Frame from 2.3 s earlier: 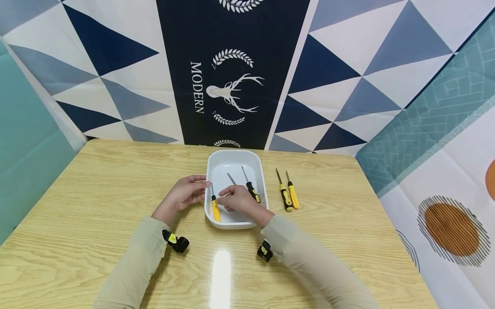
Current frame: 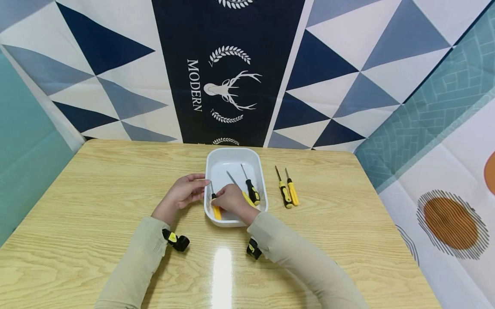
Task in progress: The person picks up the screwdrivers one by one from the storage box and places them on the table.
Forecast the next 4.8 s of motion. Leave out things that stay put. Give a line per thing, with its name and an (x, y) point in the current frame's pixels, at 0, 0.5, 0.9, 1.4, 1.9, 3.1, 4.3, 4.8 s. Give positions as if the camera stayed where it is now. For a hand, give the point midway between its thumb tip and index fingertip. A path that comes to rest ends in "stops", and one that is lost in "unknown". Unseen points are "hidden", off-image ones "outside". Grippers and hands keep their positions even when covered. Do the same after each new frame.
orange-yellow screwdriver with black collar: (215, 201) (215, 201) (217, 200) (222, 197) (229, 195) (238, 188) (250, 183) (254, 182)
right hand: (222, 202) (223, 203) (224, 201) (229, 197) (235, 192) (243, 185) (256, 180) (260, 179)

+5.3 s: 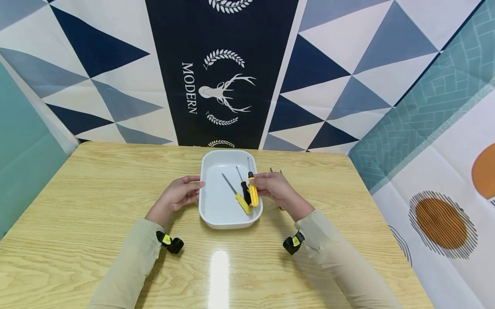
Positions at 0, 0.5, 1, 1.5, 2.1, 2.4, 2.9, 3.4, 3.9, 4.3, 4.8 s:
orange-yellow screwdriver with black collar: (252, 183) (255, 182) (261, 181) (268, 181) (274, 182) (278, 182) (284, 183) (287, 183) (291, 184) (295, 185) (296, 187)
right hand: (259, 179) (262, 179) (268, 178) (275, 178) (282, 179) (287, 179) (292, 180) (296, 181) (299, 181) (303, 181) (305, 184)

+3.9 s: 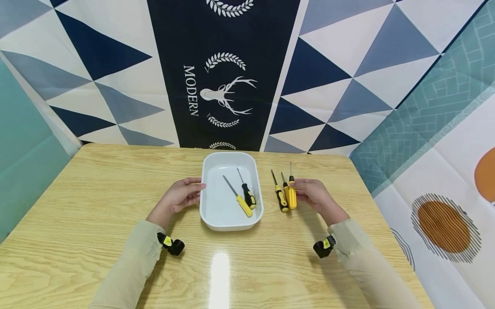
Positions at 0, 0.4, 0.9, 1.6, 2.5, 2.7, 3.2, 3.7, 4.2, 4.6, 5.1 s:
right hand: (300, 183) (305, 183) (306, 186) (308, 187) (307, 188) (306, 189) (303, 190) (302, 190) (302, 191) (307, 191) (302, 186)

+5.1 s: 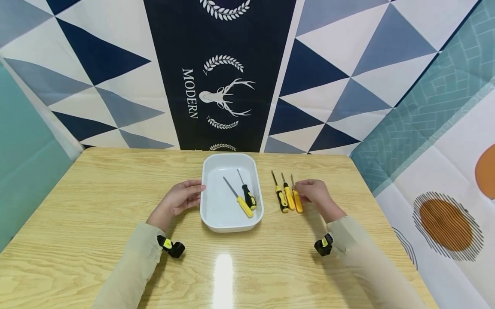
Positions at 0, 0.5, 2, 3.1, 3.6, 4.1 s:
left hand: (212, 185) (202, 183) (218, 181) (234, 186) (240, 189) (243, 192)
right hand: (303, 186) (287, 183) (265, 188) stops

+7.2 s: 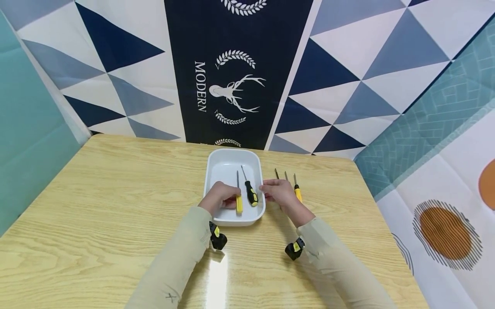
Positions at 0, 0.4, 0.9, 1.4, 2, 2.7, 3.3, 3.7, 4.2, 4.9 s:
yellow-handled screwdriver with long shaft: (238, 192) (238, 191) (240, 187) (239, 181) (234, 181) (224, 182) (216, 181) (210, 180) (197, 179) (178, 183)
left hand: (247, 195) (248, 193) (250, 190) (249, 186) (243, 188) (233, 188) (224, 187) (218, 185) (205, 184) (186, 187)

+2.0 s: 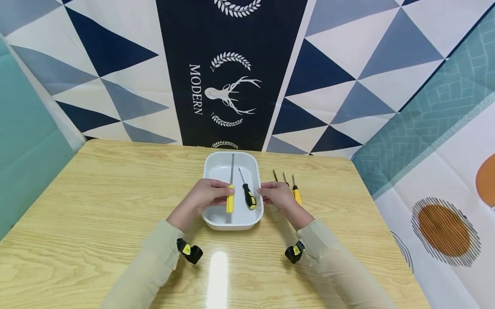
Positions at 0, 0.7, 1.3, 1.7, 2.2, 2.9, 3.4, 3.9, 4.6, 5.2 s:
yellow-handled screwdriver with long shaft: (231, 184) (222, 185) (214, 184) (207, 183) (194, 183) (175, 187) (170, 188) (159, 190) (152, 190) (150, 191)
left hand: (241, 190) (231, 191) (222, 190) (215, 188) (203, 188) (184, 191) (179, 192) (168, 192) (161, 193) (158, 195)

